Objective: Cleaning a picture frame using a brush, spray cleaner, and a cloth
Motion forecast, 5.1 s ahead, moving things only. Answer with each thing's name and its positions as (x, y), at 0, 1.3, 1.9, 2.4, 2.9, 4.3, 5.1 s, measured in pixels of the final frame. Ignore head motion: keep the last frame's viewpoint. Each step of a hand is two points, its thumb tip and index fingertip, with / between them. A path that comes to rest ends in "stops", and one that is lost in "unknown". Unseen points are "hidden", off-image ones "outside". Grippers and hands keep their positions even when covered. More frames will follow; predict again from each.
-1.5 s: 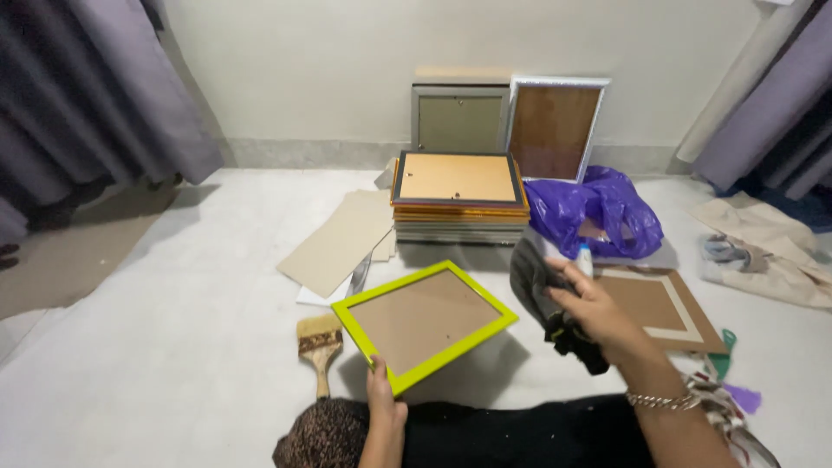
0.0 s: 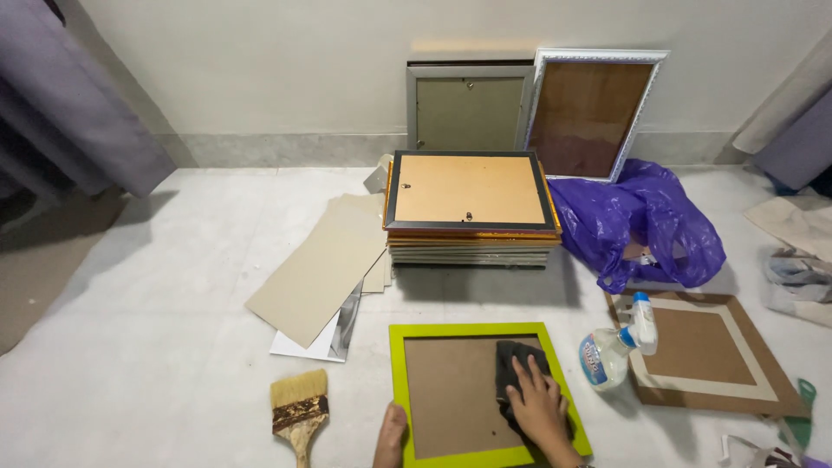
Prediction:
dark cleaning cloth: (517, 373) (518, 391) (425, 418) (488, 396) (521, 359) (466, 367) (481, 389)
left hand: (403, 409)/(416, 407) (392, 417)/(402, 418) (397, 407)/(409, 400) (397, 408)/(416, 404) (395, 405)/(406, 398) (398, 407)/(413, 402) (390, 403)/(412, 405)
right hand: (508, 391)/(514, 362) outside (436, 451)/(437, 415) (494, 423)/(482, 389) (513, 370)/(522, 350) (471, 385)/(469, 357) (479, 406)/(482, 376)

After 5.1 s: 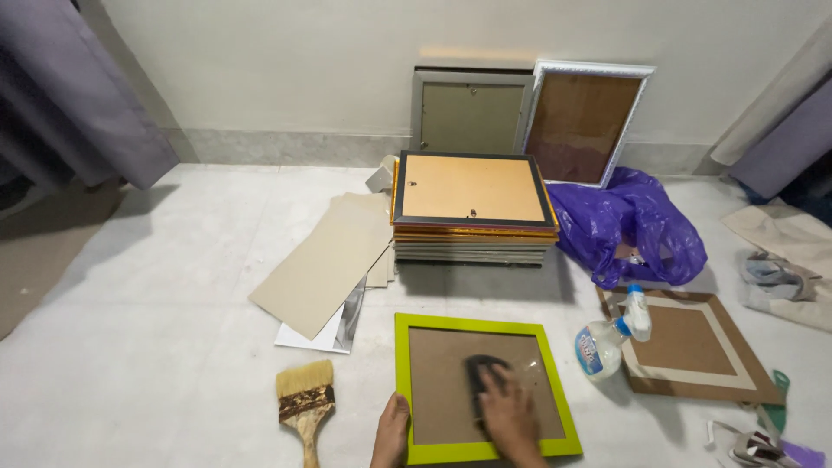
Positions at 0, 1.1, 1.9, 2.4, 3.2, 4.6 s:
dark cleaning cloth: (485, 381) (507, 372) (434, 422) (425, 343) (460, 373) (554, 421)
right hand: (483, 398)/(485, 369) (501, 390)/(506, 366) (436, 445)/(428, 414) (425, 353)/(424, 330) (455, 392)/(460, 368) (566, 428)/(551, 424)

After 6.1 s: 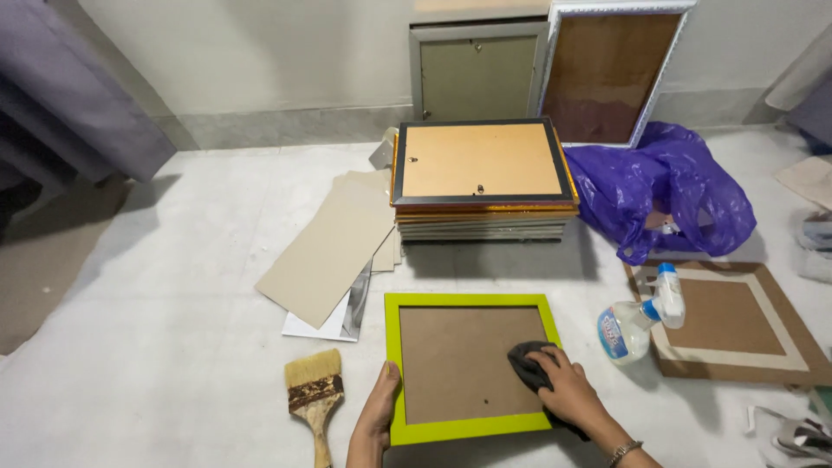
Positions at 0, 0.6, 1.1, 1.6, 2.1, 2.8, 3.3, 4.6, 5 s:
dark cleaning cloth: (532, 365) (492, 350) (534, 350) (426, 384) (486, 371) (418, 322) (426, 378) (441, 348) (536, 319)
left hand: (391, 361)/(404, 354) (390, 361)/(407, 358) (389, 362)/(407, 359) (388, 363)/(412, 365) (385, 359)/(409, 361) (401, 364)/(415, 373) stops
right hand: (550, 393)/(530, 358) (478, 373)/(488, 348) (526, 367)/(526, 345) (431, 410)/(422, 381) (491, 398)/(481, 372) (413, 344)/(411, 324) (433, 399)/(422, 379) (448, 368)/(442, 342) (535, 309)/(539, 298)

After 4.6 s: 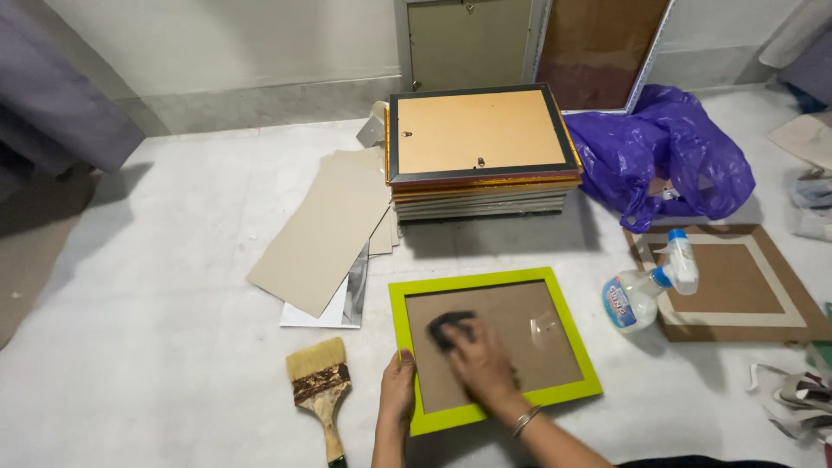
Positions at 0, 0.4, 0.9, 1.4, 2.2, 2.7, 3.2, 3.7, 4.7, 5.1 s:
dark cleaning cloth: (450, 331) (543, 297) (410, 299) (424, 305) (448, 338) (454, 375) (474, 385) (454, 397) (541, 298) (557, 346)
left hand: (405, 350)/(422, 355) (409, 346)/(426, 352) (411, 350)/(426, 360) (396, 343)/(412, 348) (386, 342)/(402, 349) (391, 339)/(407, 345) (395, 340)/(411, 344) (402, 348)/(421, 353) (416, 343)/(417, 338) (416, 348)/(419, 343)
right hand: (457, 351)/(450, 326) (542, 287)/(544, 275) (412, 323)/(406, 295) (419, 331)/(418, 301) (448, 353)/(441, 332) (469, 400)/(455, 383) (489, 411)/(475, 399) (468, 425)/(453, 403) (547, 307)/(540, 291) (569, 369)/(559, 342)

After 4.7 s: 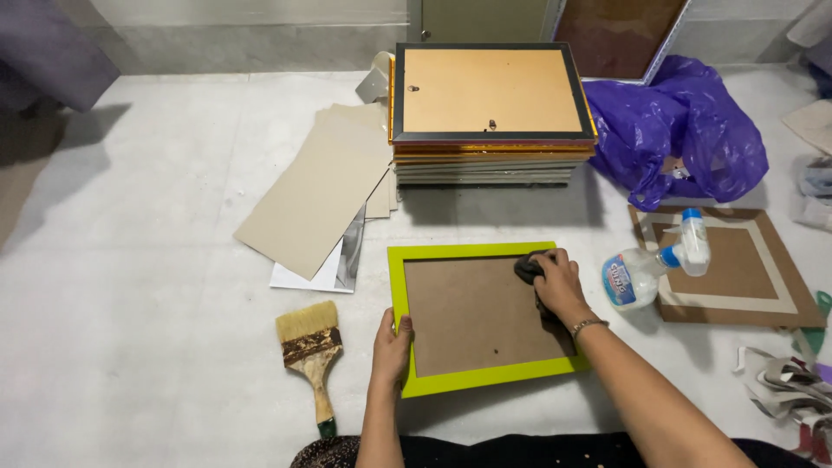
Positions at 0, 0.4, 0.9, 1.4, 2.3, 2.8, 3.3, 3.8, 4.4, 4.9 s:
dark cleaning cloth: (534, 270) (546, 319) (514, 266) (487, 274) (527, 299) (524, 269) (516, 271) (491, 287) (473, 287) (485, 288)
left hand: (406, 309)/(407, 303) (405, 314)/(408, 309) (402, 314)/(409, 303) (396, 316)/(405, 311) (411, 321)/(413, 316) (414, 317)/(419, 321) (411, 316)/(417, 316) (411, 322)/(414, 318) (411, 322)/(401, 318) (412, 319)/(400, 317)
right hand: (539, 279)/(534, 263) (557, 341)/(548, 314) (489, 270)/(509, 258) (492, 299)/(486, 276) (535, 321)/(526, 293) (515, 290)/(519, 268) (509, 295)/(513, 267) (476, 310)/(483, 284) (480, 309)/(467, 284) (476, 307)/(484, 284)

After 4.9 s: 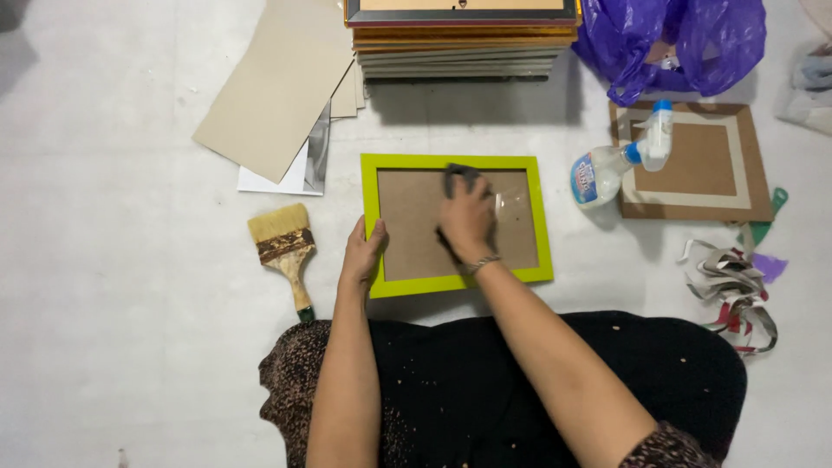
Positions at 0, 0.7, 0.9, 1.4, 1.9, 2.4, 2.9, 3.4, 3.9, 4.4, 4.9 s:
dark cleaning cloth: (460, 183) (513, 184) (470, 184) (484, 191) (396, 196) (403, 264) (421, 187) (421, 218) (517, 209) (413, 259) (524, 238)
left hand: (385, 217)/(374, 214) (381, 220)/(376, 215) (383, 220)/(376, 216) (382, 222)/(380, 218) (364, 215)/(370, 220) (373, 213)/(376, 218) (378, 222)/(380, 224) (378, 220)/(385, 225) (376, 217)/(384, 221) (362, 210)/(370, 216) (372, 215)/(382, 220)
right hand: (450, 202)/(459, 179) (509, 207)/(510, 181) (459, 208)/(463, 182) (481, 214)/(476, 188) (393, 218)/(388, 198) (416, 284)/(399, 272) (431, 207)/(420, 188) (422, 242)/(417, 218) (503, 226)/(510, 206) (428, 276)/(413, 266) (531, 256)/(522, 240)

